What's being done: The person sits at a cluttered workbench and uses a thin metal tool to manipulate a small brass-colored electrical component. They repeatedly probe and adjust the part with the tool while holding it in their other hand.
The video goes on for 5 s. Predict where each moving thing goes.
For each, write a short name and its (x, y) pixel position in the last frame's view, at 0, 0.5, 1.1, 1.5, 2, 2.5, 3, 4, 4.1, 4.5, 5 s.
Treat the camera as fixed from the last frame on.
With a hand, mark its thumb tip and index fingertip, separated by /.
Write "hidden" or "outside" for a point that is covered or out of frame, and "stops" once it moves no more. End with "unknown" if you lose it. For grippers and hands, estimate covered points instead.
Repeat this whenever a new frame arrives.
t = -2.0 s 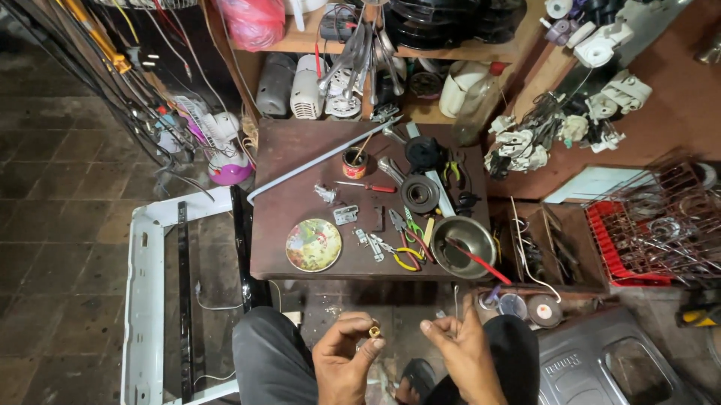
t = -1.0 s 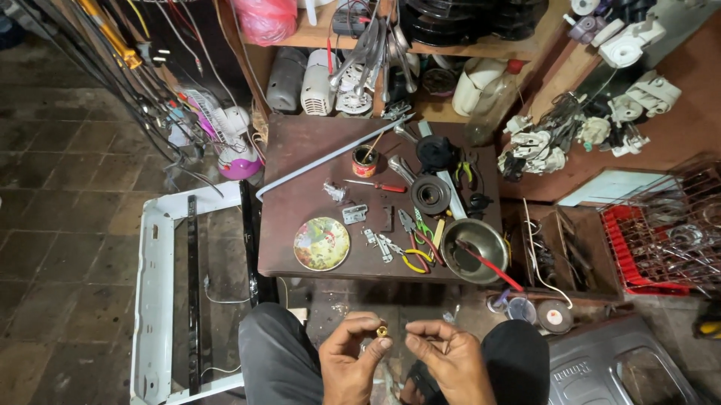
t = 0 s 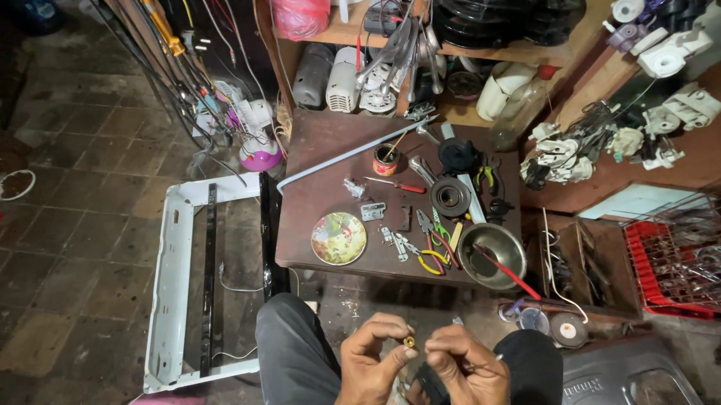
small brass component: (409, 341) (418, 347) (419, 342) (418, 347) (415, 347) (406, 344) (418, 358) (413, 352) (412, 352) (408, 349) (404, 348)
thin metal wire tool with looped end: (474, 350) (477, 372) (482, 365) (485, 361) (477, 372) (500, 346) (483, 358) (477, 362) (476, 362) (475, 370) (466, 383)
left hand: (414, 345)/(407, 334) (423, 354)/(411, 337) (425, 349)/(411, 330) (426, 353)/(411, 332) (421, 352)/(409, 333) (417, 348)/(406, 336) (427, 364)/(418, 349) (415, 353)/(411, 344) (416, 353)/(412, 344) (414, 351)/(408, 341) (411, 350)/(403, 342)
right hand: (431, 354)/(428, 349) (421, 356)/(418, 341) (433, 351)/(427, 345) (426, 355)/(420, 341) (423, 356)/(416, 336) (507, 339)/(452, 331) (462, 366)/(445, 357) (441, 353)/(426, 351) (438, 354)/(424, 352) (437, 357)/(426, 349) (428, 357)/(417, 348)

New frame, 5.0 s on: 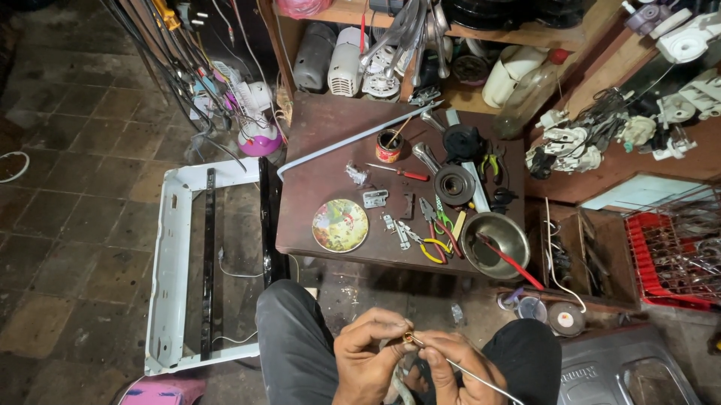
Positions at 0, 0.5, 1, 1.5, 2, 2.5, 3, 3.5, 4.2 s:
thin metal wire tool with looped end: (471, 373) (479, 347) (480, 354) (481, 359) (479, 365) (478, 358) (473, 366) (474, 368) (459, 382)
left hand: (415, 339)/(407, 331) (414, 343)/(409, 336) (418, 346)/(411, 340) (419, 351)/(412, 342) (416, 347)/(414, 345) (414, 343)/(412, 337) (413, 342)/(410, 336) (412, 339)/(408, 331) (408, 338)/(403, 328)
right hand: (432, 347)/(421, 337) (446, 342)/(429, 342) (441, 346)/(425, 342) (438, 349)/(424, 344) (436, 360)/(427, 349) (436, 350)/(421, 341) (432, 351)/(421, 341) (433, 345)/(419, 336) (419, 350)/(414, 339)

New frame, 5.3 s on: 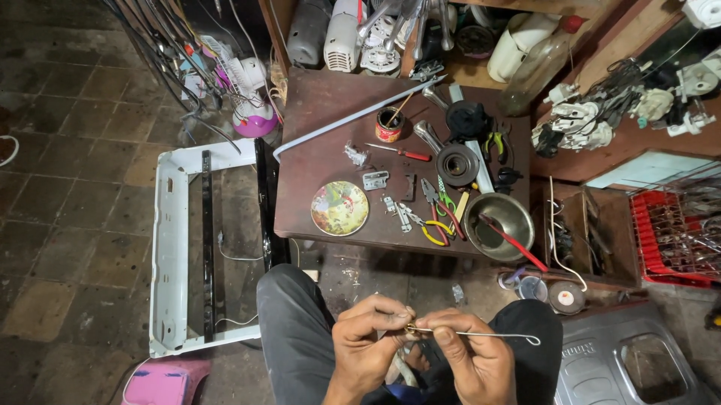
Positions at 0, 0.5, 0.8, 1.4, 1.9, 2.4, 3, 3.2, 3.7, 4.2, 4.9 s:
thin metal wire tool with looped end: (478, 334) (478, 336) (479, 338) (477, 335) (473, 338) (466, 343) (468, 354) (465, 353) (469, 350) (468, 356) (471, 361)
right hand: (443, 330)/(428, 329) (440, 329)/(427, 328) (438, 330)/(424, 328) (438, 332)/(425, 331) (433, 333)/(425, 326) (430, 333)/(424, 323) (427, 334)/(422, 321) (426, 333)/(418, 319) (426, 332)/(419, 320) (425, 336)/(417, 324) (430, 341)/(424, 326)

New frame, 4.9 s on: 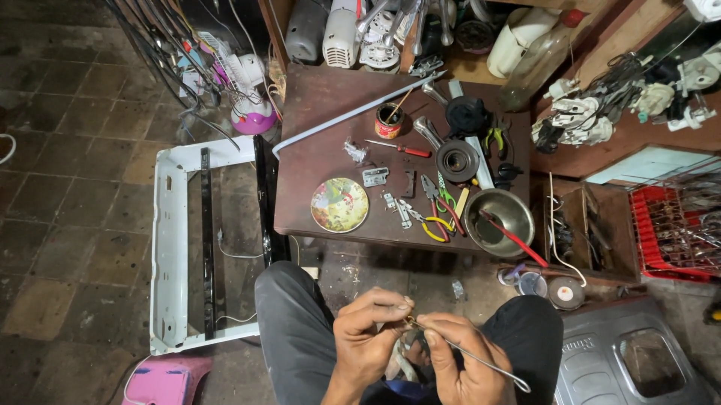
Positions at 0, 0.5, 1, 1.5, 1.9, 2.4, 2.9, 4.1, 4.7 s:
small brass component: (410, 320) (407, 318) (378, 288) (338, 270) (322, 266) (325, 266) (325, 267) (327, 266) (341, 265)
thin metal wire tool with looped end: (472, 356) (460, 353) hidden hidden hidden hidden hidden (350, 232) hidden
left hand: (411, 319)/(409, 312) (408, 316)/(406, 313) (379, 290)/(379, 283) (342, 275)/(336, 267) (325, 269)/(322, 262) (328, 268)/(325, 261) (328, 271)/(324, 263) (331, 269)/(326, 262) (344, 269)/(342, 261)
right hand: (432, 336)/(425, 321) (424, 326)/(418, 315) (447, 297)/(424, 293) (364, 222)/(373, 227) (319, 229)/(344, 214) (321, 235)/(352, 228) (341, 208)/(338, 197) (379, 222)/(364, 229) (386, 244)/(383, 243)

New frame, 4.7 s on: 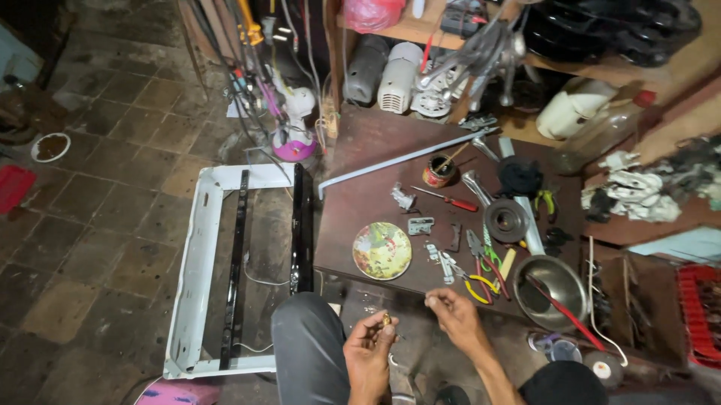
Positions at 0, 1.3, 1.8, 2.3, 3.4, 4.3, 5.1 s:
small brass component: (386, 320) outside outside outside outside (442, 374) (391, 335)
thin metal wire tool with looped end: hidden outside outside outside outside hidden (427, 257)
left hand: (390, 325)/(387, 314) outside outside outside outside (447, 380)/(443, 368) (397, 342)/(389, 331)
right hand: (431, 300)/(427, 298) outside outside outside outside (500, 355)/(501, 341) (408, 275)/(390, 273)

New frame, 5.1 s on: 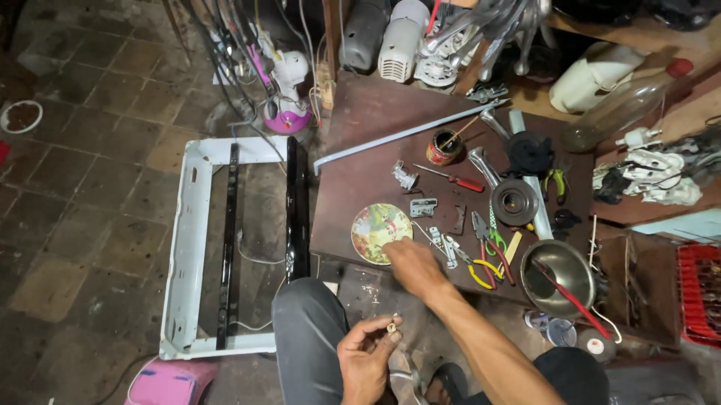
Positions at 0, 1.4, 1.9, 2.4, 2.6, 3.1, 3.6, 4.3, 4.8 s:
small brass component: (392, 327) hidden hidden (398, 320) (404, 322) (454, 348) (493, 397) outside outside
tiny metal pin: hidden (449, 157) (447, 152) hidden hidden hidden (529, 395) outside outside
right hand: (409, 261)/(391, 259) (456, 156)/(455, 151) (456, 154)/(453, 156) (484, 176)/(481, 173) (502, 224)/(496, 224) (540, 330)/(529, 330) (548, 393)/outside outside outside

